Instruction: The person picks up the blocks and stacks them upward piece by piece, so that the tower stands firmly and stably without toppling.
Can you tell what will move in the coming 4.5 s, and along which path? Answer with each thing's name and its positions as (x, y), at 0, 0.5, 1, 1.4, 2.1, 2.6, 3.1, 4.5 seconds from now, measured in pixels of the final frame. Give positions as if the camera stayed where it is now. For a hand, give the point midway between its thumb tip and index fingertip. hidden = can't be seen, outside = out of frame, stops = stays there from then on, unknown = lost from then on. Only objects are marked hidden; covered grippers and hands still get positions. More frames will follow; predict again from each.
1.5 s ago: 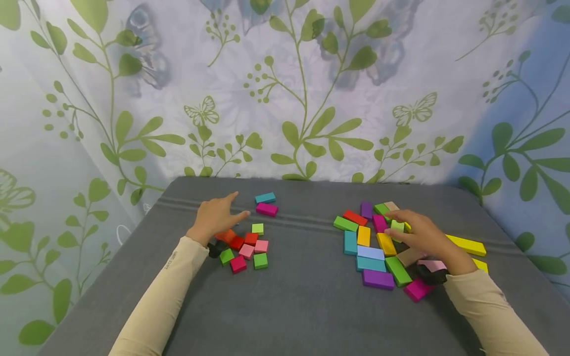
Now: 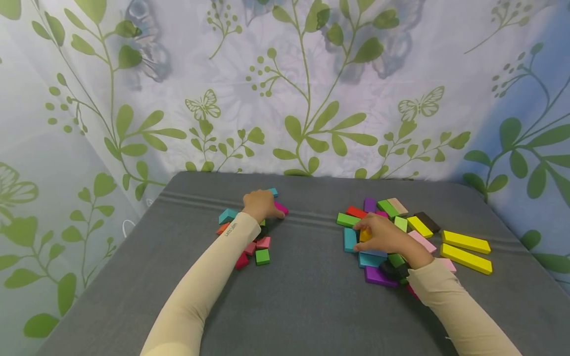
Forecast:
magenta rectangular block: (281, 209) (298, 235) (292, 254) stops
teal rectangular block: (350, 239) (336, 248) (311, 255) (303, 256) stops
teal rectangular block: (273, 192) (273, 192) (273, 192) (273, 192) (273, 192) (273, 192) (270, 192) (286, 203)
left hand: (281, 215) (300, 238) (295, 255) (292, 255) (292, 255) (291, 238) (274, 193) (288, 202)
right hand: (358, 241) (344, 250) (319, 257) (312, 257) (312, 256) (329, 238) (358, 221) (348, 224)

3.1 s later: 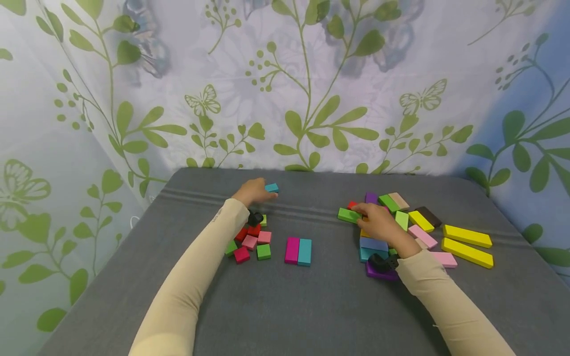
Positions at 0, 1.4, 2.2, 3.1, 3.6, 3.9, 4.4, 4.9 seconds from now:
teal rectangular block: (271, 188) (287, 199) (296, 206) (319, 252) stops
green rectangular block: (349, 216) (339, 218) (341, 225) (337, 248) (330, 253) stops
left hand: (274, 189) (289, 197) (297, 207) (322, 253) (318, 253) (318, 252) (313, 246) (295, 234)
right hand: (358, 217) (349, 220) (349, 227) (345, 253) (337, 258) (337, 258) (360, 223) (369, 209)

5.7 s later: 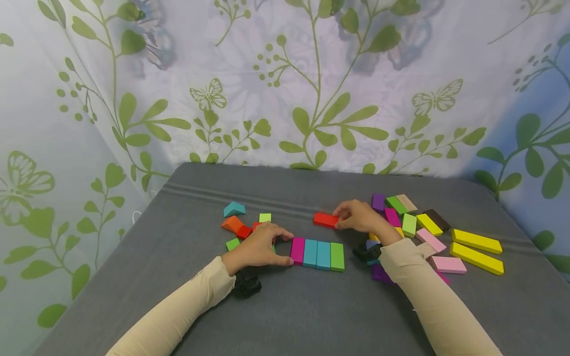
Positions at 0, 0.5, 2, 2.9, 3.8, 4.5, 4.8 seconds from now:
red rectangular block: (326, 221) (312, 231) (307, 234) stops
orange-yellow rectangular block: (373, 237) (373, 237) (376, 231) (339, 235) (331, 237) stops
right hand: (339, 223) (325, 233) (383, 228) (351, 238) (346, 238) (401, 276) (395, 284)

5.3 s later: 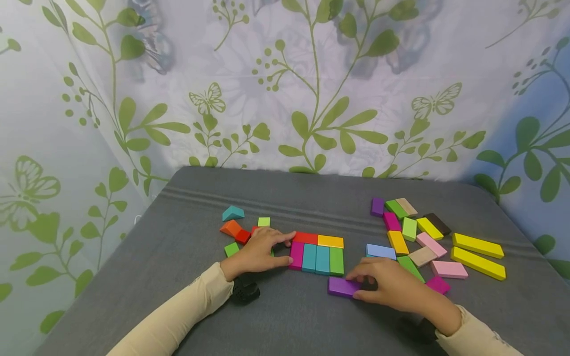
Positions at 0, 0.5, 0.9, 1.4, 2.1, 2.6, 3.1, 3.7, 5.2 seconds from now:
purple rectangular block: (344, 287) (313, 283) (302, 277) stops
teal rectangular block: (376, 264) (376, 264) (376, 264) (376, 264) (376, 264) (379, 263) (377, 271) (346, 285) (330, 279)
right hand: (354, 293) (326, 290) (316, 284) (315, 279) (375, 261) (399, 264) (391, 276) (363, 289) (377, 251)

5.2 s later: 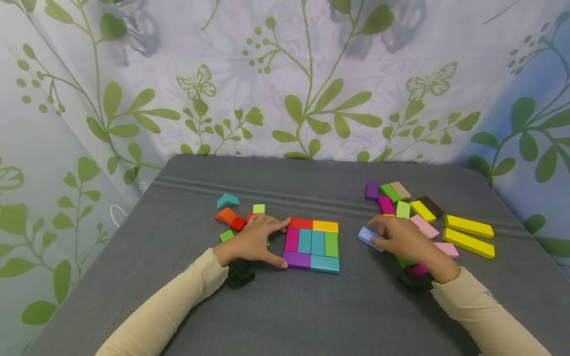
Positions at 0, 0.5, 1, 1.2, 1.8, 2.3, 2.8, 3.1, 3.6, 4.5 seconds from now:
light blue rectangular block: (371, 238) (360, 246) (333, 243) (320, 243) (300, 238) stops
green rectangular block: (404, 262) (404, 262) (404, 262) (404, 262) (404, 262) (404, 262) (404, 262) (402, 253) (389, 251) (333, 241)
right hand: (372, 236) (367, 249) (341, 246) (327, 246) (307, 241) (337, 237) (399, 243) (410, 252) (396, 254) (342, 242)

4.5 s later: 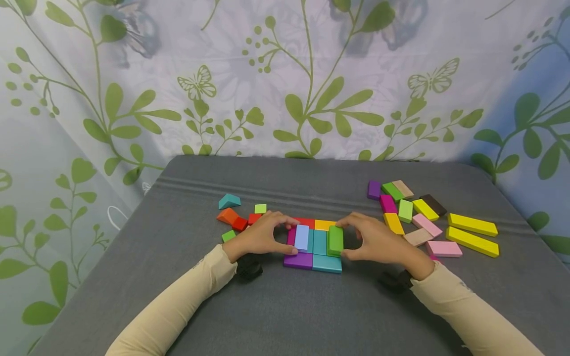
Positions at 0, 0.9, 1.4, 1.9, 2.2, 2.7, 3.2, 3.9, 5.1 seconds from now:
long yellow block: (473, 224) (473, 224) (473, 224) (474, 224) (474, 223) (458, 208) (424, 199) (369, 207) (318, 227)
right hand: (344, 242) (393, 208) (488, 210) (500, 229) (499, 228) (481, 212) (442, 205) (389, 211) (341, 230)

